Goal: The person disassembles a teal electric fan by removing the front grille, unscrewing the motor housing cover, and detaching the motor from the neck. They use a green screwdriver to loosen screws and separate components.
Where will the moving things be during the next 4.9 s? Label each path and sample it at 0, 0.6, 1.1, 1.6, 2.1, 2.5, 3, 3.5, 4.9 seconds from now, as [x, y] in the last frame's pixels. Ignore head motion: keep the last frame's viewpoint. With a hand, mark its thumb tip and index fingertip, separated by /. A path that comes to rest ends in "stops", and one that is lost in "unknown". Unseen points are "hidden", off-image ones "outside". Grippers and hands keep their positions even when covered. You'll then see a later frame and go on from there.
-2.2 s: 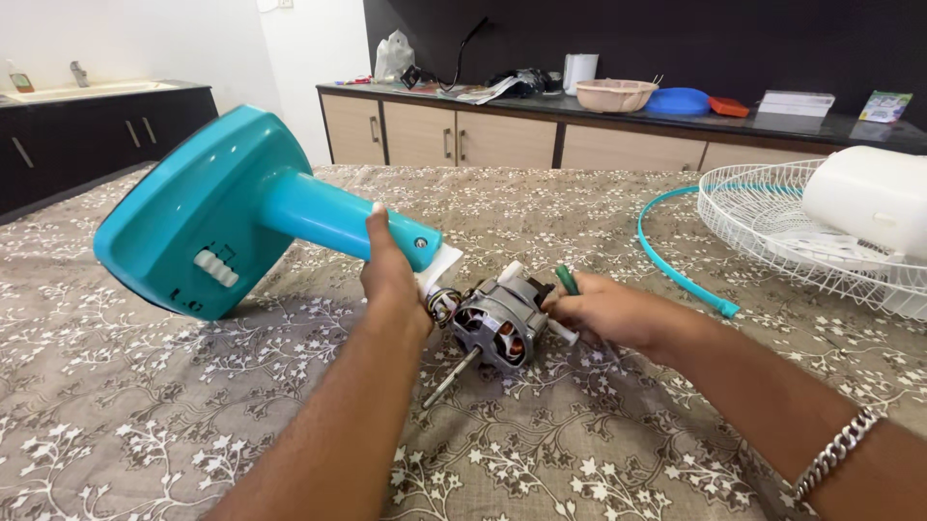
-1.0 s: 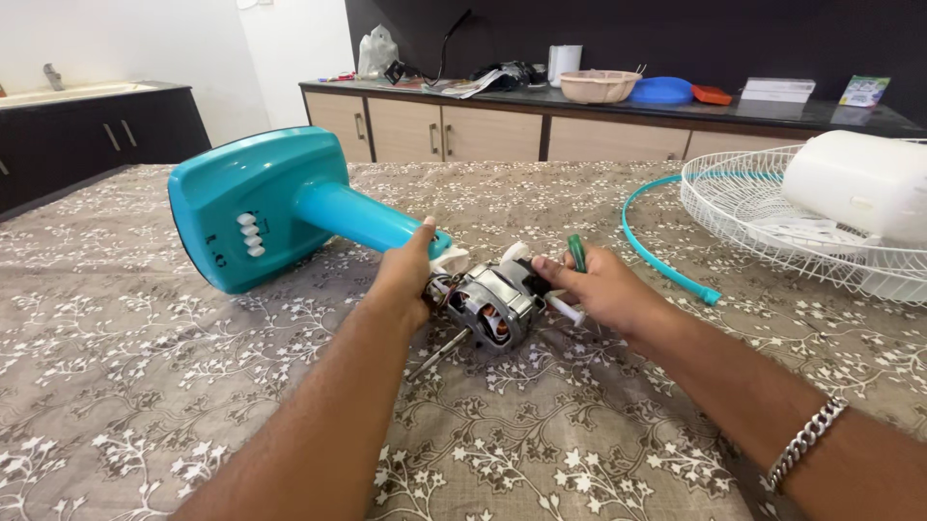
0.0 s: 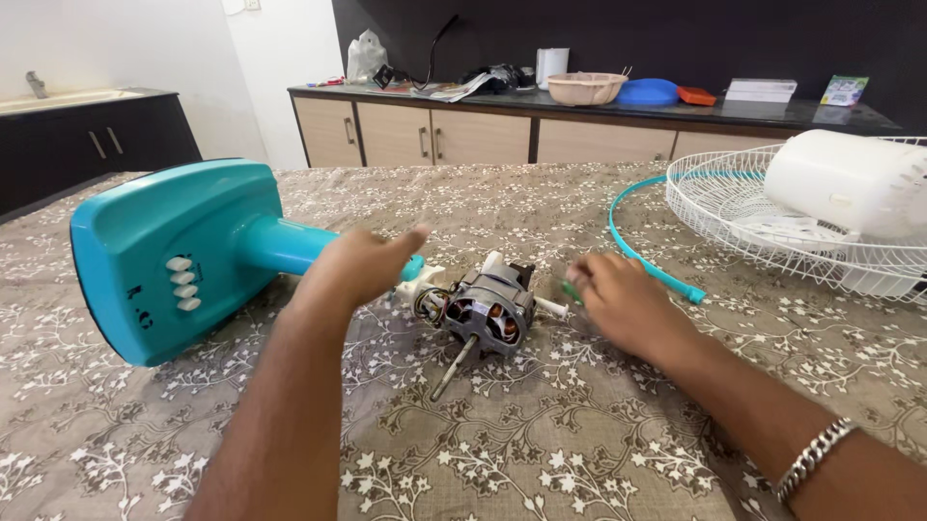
green screwdriver: [574, 292] [591, 304] stops
left hand: [423, 234]/[393, 270] [543, 274]/[531, 272] [530, 251]/[521, 263] [523, 246]/[488, 260] [506, 249]/[498, 256] stops
right hand: [570, 283]/[574, 273] [562, 324]/[563, 303] [552, 336]/[575, 311] [553, 328]/[578, 308] [568, 309]/[572, 302] [567, 307]/[575, 306] [565, 312]/[573, 294] [563, 325]/[578, 306] [571, 311]/[574, 302]

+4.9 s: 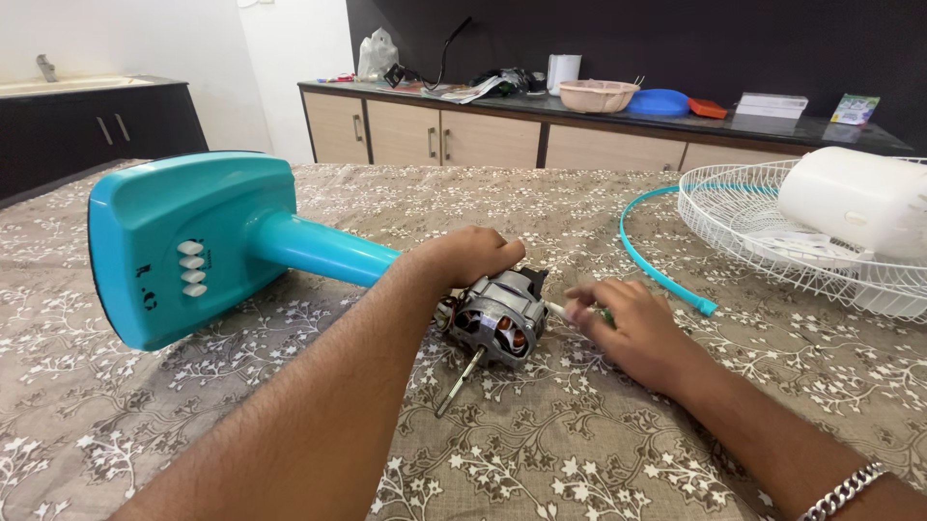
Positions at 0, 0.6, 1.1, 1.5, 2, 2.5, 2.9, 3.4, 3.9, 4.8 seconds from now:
green screwdriver: [607, 314] [607, 314] [607, 314] [607, 314] [607, 314] [607, 314] [607, 314] [607, 314] [603, 299] [588, 262]
white plastic knob pin: [561, 311] [565, 313] [565, 311] [566, 311] [571, 315] [572, 316] [577, 327] [661, 295] hidden hidden
left hand: [509, 256]/[504, 262] [507, 263]/[503, 262] [515, 248]/[504, 261] [512, 255]/[506, 263] [512, 257]/[505, 264] [506, 264]/[507, 261] [510, 261]/[507, 263] [507, 264]/[505, 263] [532, 231]/[509, 252] [381, 239]/[375, 255]
right hand: [577, 317]/[579, 308] [571, 323]/[578, 319] [577, 322]/[587, 308] [578, 321]/[586, 313] [574, 333]/[592, 324] [583, 317]/[581, 314] [580, 342]/[587, 323] [665, 304]/[676, 301] [609, 309]/[621, 301] [595, 278]/[592, 271]

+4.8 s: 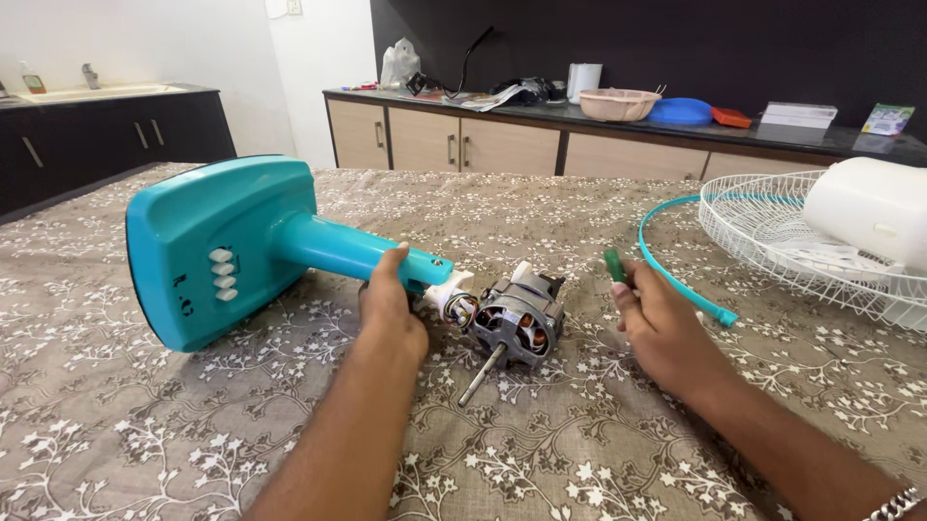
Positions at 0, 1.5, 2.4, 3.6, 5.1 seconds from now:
teal fan base with neck: [261, 246] [249, 238] [236, 226] [310, 214] [331, 233]
metal fan motor: [519, 318] [520, 307] [585, 315] [574, 317] [570, 356]
green screwdriver: [618, 276] [497, 369] [678, 214] [605, 229] [509, 252]
left hand: [401, 245]/[394, 259] [376, 240]/[379, 245] [396, 199]/[384, 197] [409, 239]/[377, 258] [389, 252]/[428, 259]
right hand: [614, 288]/[610, 281] [488, 395]/[484, 360] [611, 207]/[649, 220] [568, 238]/[588, 233] [493, 258]/[502, 247]

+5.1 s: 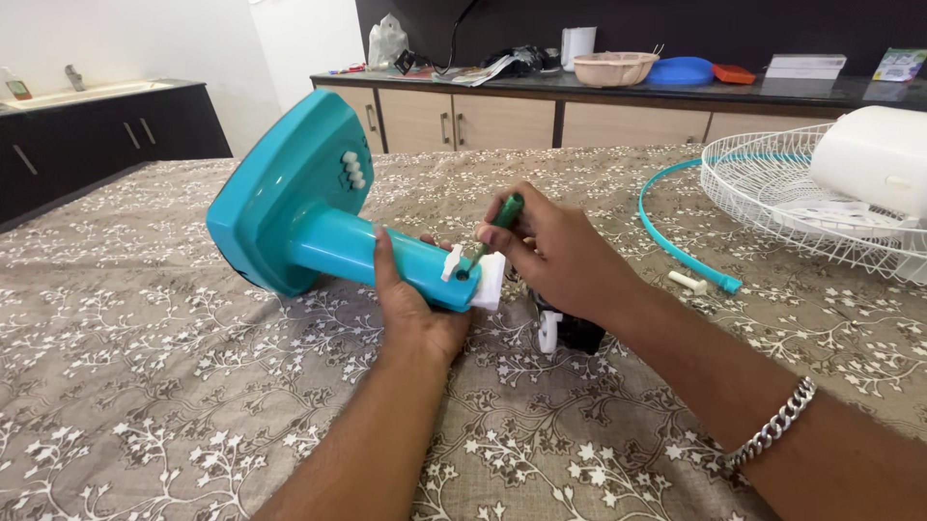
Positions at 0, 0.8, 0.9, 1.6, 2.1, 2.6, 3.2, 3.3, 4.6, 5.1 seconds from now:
teal fan base with neck: [319, 220] [310, 191] [308, 188] [320, 185] [321, 183] [314, 189] [309, 190] [313, 190] [309, 196] [313, 200]
green screwdriver: [500, 226] [495, 233] [493, 233] [495, 237] [492, 238] hidden hidden hidden [452, 243] [488, 228]
left hand: [380, 235]/[421, 240] [398, 224]/[420, 226] [397, 222]/[421, 224] [350, 242]/[416, 242] [357, 238]/[420, 235] [358, 235]/[424, 226] [354, 237]/[428, 227] [355, 236]/[426, 224] [353, 234]/[418, 231] [418, 227]/[421, 240]
right hand: [485, 233]/[494, 222] [479, 251]/[484, 229] [477, 251]/[481, 227] [485, 245]/[478, 216] [478, 250]/[463, 231] [460, 214]/[453, 248] [438, 186]/[475, 250] [439, 176]/[463, 235] [434, 193]/[432, 220] [468, 253]/[478, 202]

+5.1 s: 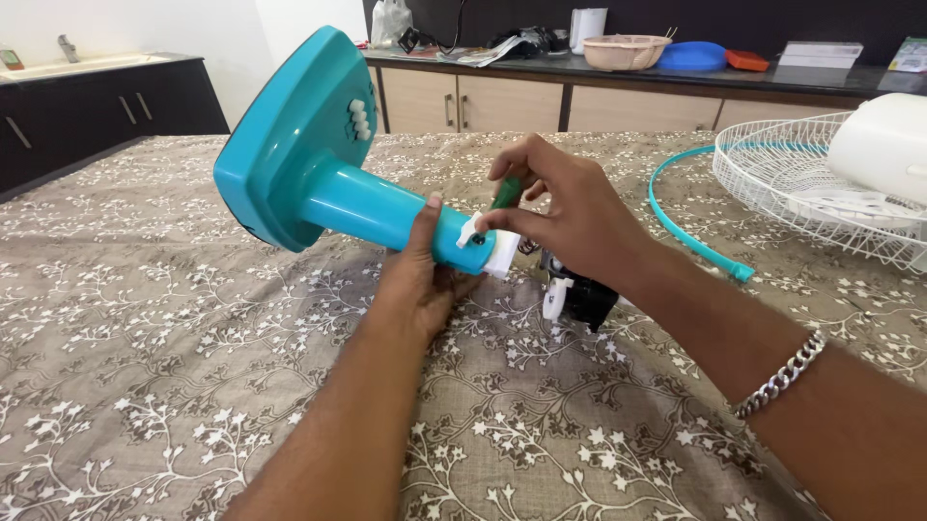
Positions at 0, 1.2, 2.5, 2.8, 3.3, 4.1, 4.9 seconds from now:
left hand: [430, 199]/[431, 214] [456, 204]/[459, 212] [455, 207]/[454, 215] [456, 208]/[454, 217] [454, 208]/[460, 220] [454, 209]/[459, 221] [454, 215]/[470, 227]
right hand: [482, 225]/[495, 173] [514, 205]/[500, 157] [517, 210]/[502, 178] [526, 208]/[513, 171] [513, 214]/[502, 178] [511, 215]/[503, 180] [522, 199]/[514, 171]

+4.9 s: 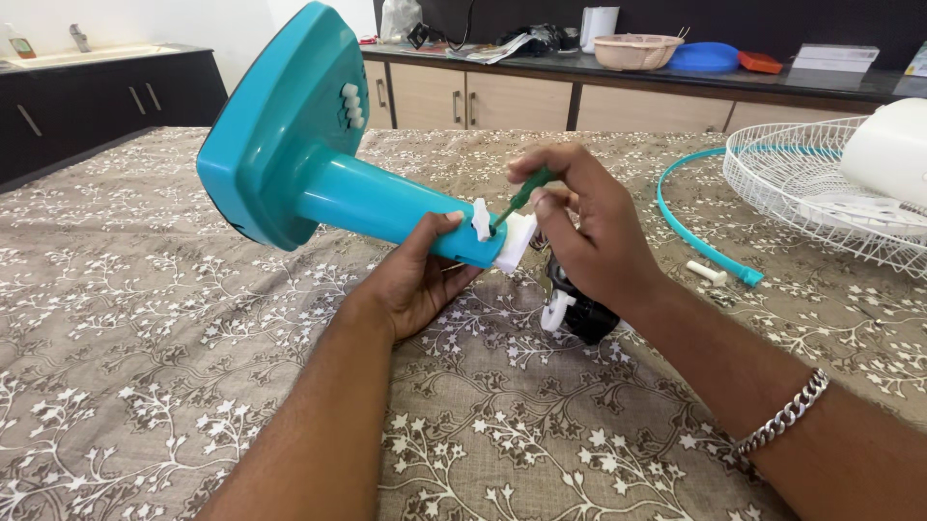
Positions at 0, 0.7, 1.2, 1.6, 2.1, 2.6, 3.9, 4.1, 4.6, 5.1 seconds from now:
teal fan base with neck: [311, 162] [317, 159] [340, 174] [346, 186] [341, 183] [336, 185] stops
green screwdriver: [524, 192] [528, 191] [568, 187] [585, 162] [543, 196] [520, 227] [524, 221] [515, 225] [515, 227] [514, 236]
metal bolt: hidden hidden hidden hidden hidden [486, 223] [468, 212] [466, 218] [468, 214] [473, 214]
left hand: [457, 214]/[474, 227] [452, 213]/[473, 228] [449, 205]/[462, 243] [453, 208]/[466, 250] [454, 203]/[464, 244] [458, 212]/[464, 239] [334, 167]/[446, 160] [347, 165]/[452, 152] [389, 158]/[460, 141] [457, 184]/[452, 136]
right hand: [526, 199]/[519, 171] [521, 201]/[524, 155] [565, 151]/[548, 162] [562, 152]/[549, 162] [503, 193]/[507, 192] [483, 244]/[494, 219] [483, 228]/[490, 210] [482, 231]/[491, 217] [480, 230]/[488, 206] [493, 240]/[486, 218]

